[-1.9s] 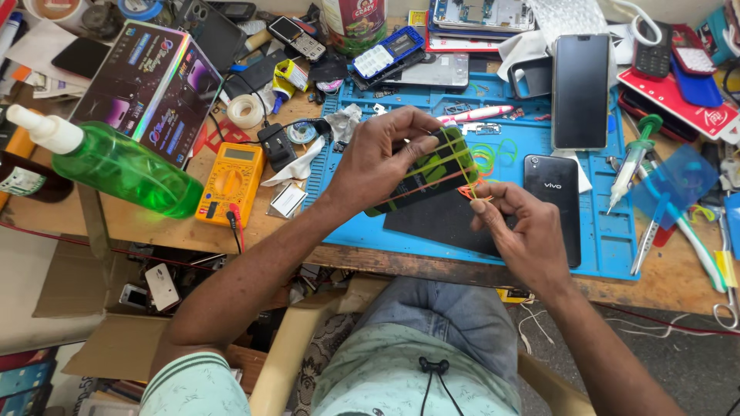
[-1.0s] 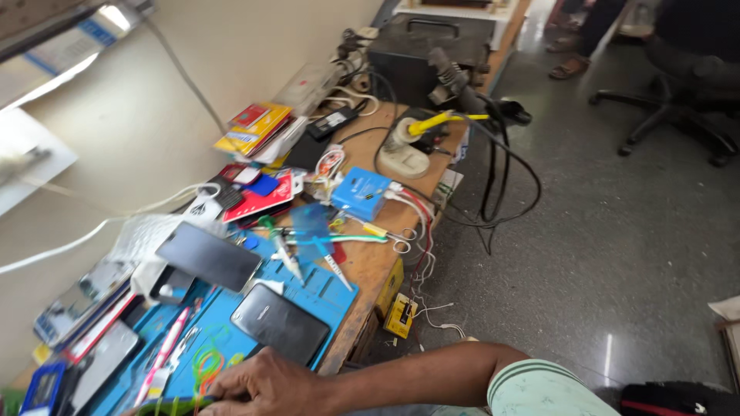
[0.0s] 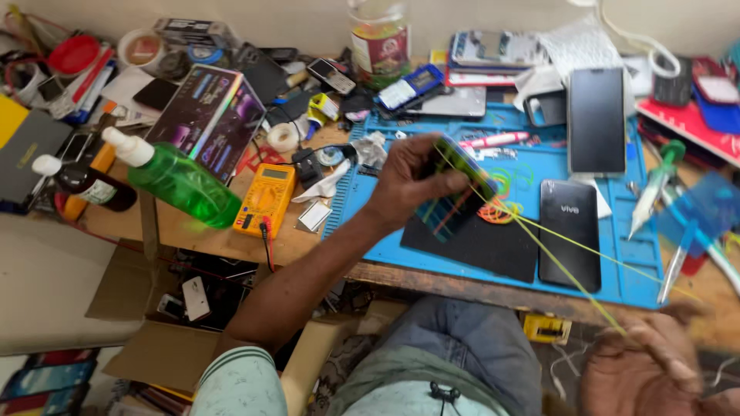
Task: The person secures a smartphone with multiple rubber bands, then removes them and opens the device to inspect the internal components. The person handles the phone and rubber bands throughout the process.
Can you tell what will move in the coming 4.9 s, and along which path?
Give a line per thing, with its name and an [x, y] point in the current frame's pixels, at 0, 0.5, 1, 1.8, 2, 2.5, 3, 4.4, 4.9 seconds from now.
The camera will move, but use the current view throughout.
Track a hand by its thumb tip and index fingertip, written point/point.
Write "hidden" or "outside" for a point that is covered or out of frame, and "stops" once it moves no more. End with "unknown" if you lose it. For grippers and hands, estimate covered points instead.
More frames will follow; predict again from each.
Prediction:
smartphone wrapped in rubber bands: [451, 192] [418, 222] [405, 200] [421, 217] [402, 207] [413, 213] [413, 213] [410, 209] [421, 215]
yellow rubber band: [555, 248] [474, 242] [473, 237] [476, 228] [458, 226] [459, 206] [416, 179] [458, 207] [453, 209]
left hand: [450, 172]/[451, 159] [461, 243]/[449, 225] [439, 209]/[444, 193] [446, 237]/[446, 215] [444, 231]/[432, 214] [446, 210]/[442, 206] [443, 204]/[438, 196] [437, 215]/[428, 172] [436, 218]/[426, 184]
right hand: outside/[661, 315] [513, 297]/[479, 230] [495, 318]/[491, 291] [581, 240]/[466, 221] [524, 232]/[457, 216] [470, 228]/[476, 220] [442, 199]/[438, 184] [470, 234]/[473, 230] [455, 235]/[458, 246]

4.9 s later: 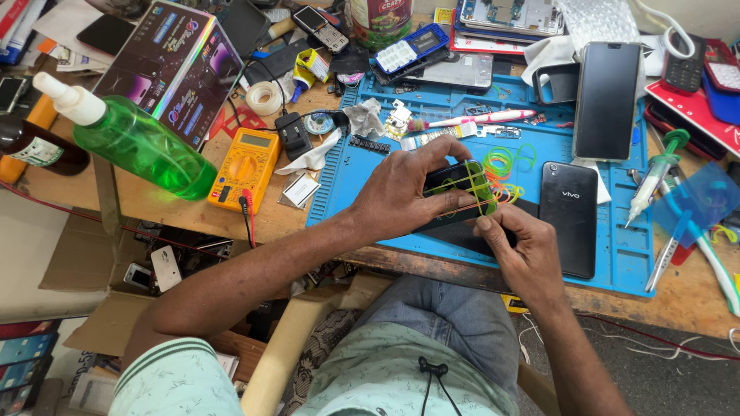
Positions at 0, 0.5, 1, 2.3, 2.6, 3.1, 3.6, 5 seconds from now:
smartphone wrapped in rubber bands: [445, 196] [444, 198] [436, 203] [438, 183] [437, 170] [418, 206] [427, 185] [483, 82]
yellow rubber band: [478, 191] [476, 192] [475, 192] [490, 224] [500, 220] [501, 222] [467, 214] [528, 74]
left hand: [471, 203]/[460, 162] [471, 204]/[458, 166] [468, 187]/[460, 176] [474, 202]/[461, 182] [467, 171]/[464, 156] [450, 219]/[450, 207] [459, 199]/[449, 174] [509, 96]/[500, 78]
right hand: [479, 220]/[479, 232] [480, 220]/[471, 224] [486, 233]/[482, 238] [496, 270]/[481, 256] [624, 278]/[568, 282] [582, 235]/[487, 210] [479, 270]/[476, 255] [558, 57]/[515, 81]

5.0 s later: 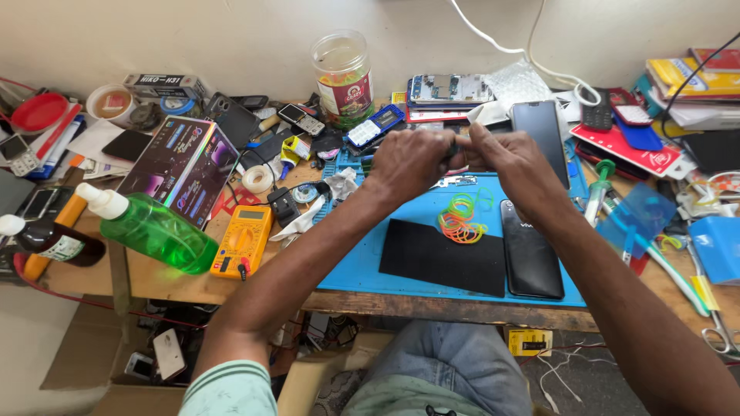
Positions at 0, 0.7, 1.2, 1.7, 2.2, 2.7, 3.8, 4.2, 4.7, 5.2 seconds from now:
smartphone wrapped in rubber bands: [428, 150] [402, 144] [435, 147] [403, 161] [411, 173] [422, 185] [442, 176] [364, 120] [395, 147] [412, 209]
yellow rubber band: [460, 141] [441, 146] [479, 156] [453, 170] [435, 144] [439, 147] [424, 132] [345, 134] [386, 192] hidden
green rubber band: [484, 205] hidden hidden hidden hidden hidden hidden [462, 187] [485, 153] [468, 174]
left hand: [451, 159]/[440, 146] [439, 124]/[439, 116] [435, 132]/[430, 114] [441, 181]/[426, 172] [438, 154]/[443, 130] [438, 152]/[440, 130] [395, 128]/[407, 115] [366, 113]/[364, 100] [378, 127]/[396, 121] [407, 204]/[409, 195]
right hand: [477, 127]/[454, 146] [454, 208]/[460, 202] [580, 185]/[513, 173] [541, 125]/[453, 163] [464, 166]/[461, 141] [470, 162]/[463, 143] [472, 170]/[463, 156] [462, 186]/[461, 180] [490, 166]/[490, 162] [464, 186]/[467, 178]

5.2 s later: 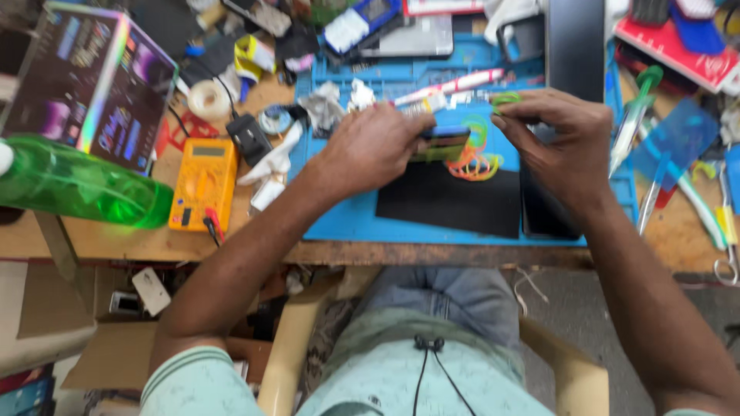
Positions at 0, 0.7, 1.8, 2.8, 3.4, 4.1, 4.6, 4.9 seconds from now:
smartphone wrapped in rubber bands: [422, 144] [416, 146] [424, 152] [434, 139] [404, 120] [412, 136] [420, 160] [396, 144]
yellow rubber band: hidden hidden [367, 186] hidden [351, 160] [383, 185] hidden hidden
green rubber band: [504, 99] [472, 133] [459, 139] [496, 195] [465, 174] [509, 196] [458, 186] [454, 179]
left hand: [418, 138]/[418, 125] [432, 134]/[451, 116] [456, 116]/[446, 110] [449, 143]/[433, 125] [450, 131]/[431, 116] [432, 125]/[423, 110] [449, 175]/[425, 147] [445, 161]/[420, 134]
right hand: [496, 116]/[501, 106] [483, 146]/[482, 135] [467, 158]/[450, 164] [685, 233]/[546, 175] [469, 265]/[468, 204] [641, 257]/[572, 244] [445, 237]/[439, 201] [457, 220]/[451, 193]

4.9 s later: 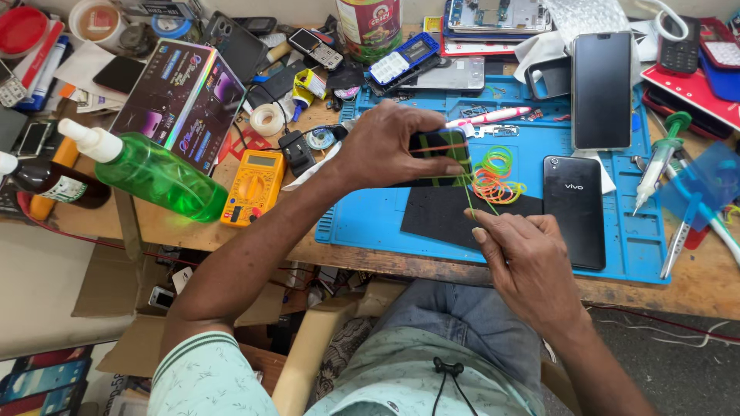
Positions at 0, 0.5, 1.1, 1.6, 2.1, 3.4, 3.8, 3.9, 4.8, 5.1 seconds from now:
smartphone wrapped in rubber bands: [423, 158] [431, 182] [391, 135] [420, 196] [416, 147] [423, 157] [442, 142] [466, 149] [445, 171] [453, 179]
yellow rubber band: hidden hidden [363, 182] [365, 181] [367, 180] [373, 185] [400, 182] [430, 186] [398, 209] [413, 224]
green rubber band: [475, 196] [484, 155] [490, 199] [483, 191] [480, 212] [485, 210] [514, 200] [539, 198] [483, 143] [487, 143]
left hand: [467, 176]/[446, 152] [451, 198]/[433, 174] [420, 125]/[418, 119] [447, 193]/[440, 181] [451, 149]/[448, 134] [465, 167]/[459, 151] [473, 143]/[470, 133] [481, 145]/[473, 130] [482, 153]/[487, 120] [480, 153]/[486, 122]
right hand: [477, 235]/[472, 209] [489, 160]/[479, 115] [564, 241]/[537, 250] [562, 195]/[474, 172] [488, 280]/[490, 263] [485, 266]/[490, 249] [593, 247]/[547, 250] [652, 235]/[580, 222] [503, 176]/[511, 148] [518, 168]/[518, 144]

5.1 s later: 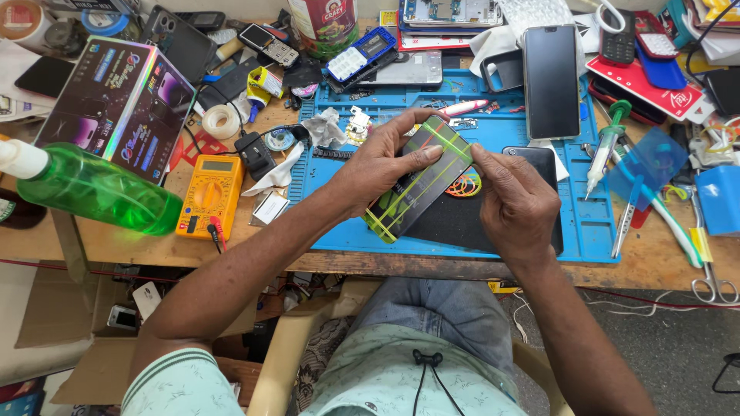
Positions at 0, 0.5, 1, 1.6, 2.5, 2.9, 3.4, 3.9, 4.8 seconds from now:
smartphone wrapped in rubber bands: [417, 178] [455, 166] [444, 168] [385, 109] [411, 163] [410, 163] [407, 168] [414, 155] [419, 162]
yellow rubber band: [380, 225] [462, 221] [451, 222] [363, 167] hidden hidden hidden hidden [370, 203]
green rubber band: [447, 141] [447, 112] [438, 115] [400, 59] [448, 161] [447, 160] [446, 155] [445, 150] [460, 144]
green rubber band: hidden hidden hidden [461, 150] [485, 124] [476, 110] [435, 148] [463, 153] [436, 154]
left hand: [442, 151]/[446, 119] [419, 124]/[430, 92] [403, 133]/[408, 101] [379, 89]/[393, 79] [414, 158]/[415, 148] [415, 158]/[416, 148] [419, 161]/[416, 153] [412, 143]/[422, 126] [413, 140]/[422, 121]
right hand: [479, 164]/[476, 142] [480, 174]/[473, 141] [473, 177]/[469, 142] [473, 159]/[467, 153] [489, 129]/[487, 124] [477, 124]/[482, 98] [451, 160]/[446, 155] [480, 154]/[478, 149] [447, 180]/[443, 177]

